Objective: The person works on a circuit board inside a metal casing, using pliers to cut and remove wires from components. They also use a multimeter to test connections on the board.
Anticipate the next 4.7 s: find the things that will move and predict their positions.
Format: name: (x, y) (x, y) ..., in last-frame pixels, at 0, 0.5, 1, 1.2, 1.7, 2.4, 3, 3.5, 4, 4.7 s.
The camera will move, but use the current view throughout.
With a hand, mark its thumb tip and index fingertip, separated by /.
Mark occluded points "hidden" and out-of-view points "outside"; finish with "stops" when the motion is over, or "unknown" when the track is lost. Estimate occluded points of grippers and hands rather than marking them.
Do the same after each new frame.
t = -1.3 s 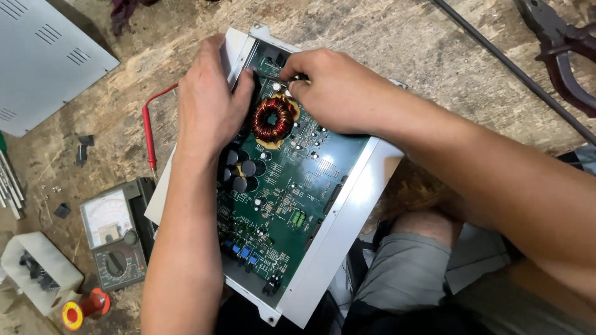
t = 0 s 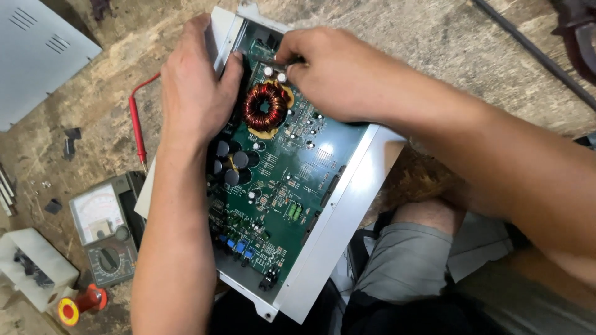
metal casing with green circuit board: (272, 167) (278, 162) (271, 162) (269, 169) (259, 173) (264, 174) (264, 174) (266, 172) (273, 166) (263, 172)
thin metal tool with yellowish handle: (286, 63) (297, 55) (301, 40) (298, 46) (292, 76) (292, 73) (293, 72) (295, 73) (243, 132) (234, 111)
left hand: (234, 52)/(205, 19) (240, 56)/(211, 18) (225, 59)/(207, 16) (221, 86)/(198, 17) (221, 110)/(197, 49) (212, 132)/(175, 90) (208, 142)/(168, 118) (206, 134)/(172, 114) (179, 128)/(186, 116) (161, 134)/(169, 109)
right hand: (291, 66)/(279, 65) (316, 71)/(291, 43) (311, 61)/(308, 25) (307, 66)/(300, 36) (290, 92)/(277, 60) (294, 85)/(281, 60) (294, 83)/(280, 60) (291, 86)/(278, 62) (258, 129)/(245, 116) (236, 109)/(248, 110)

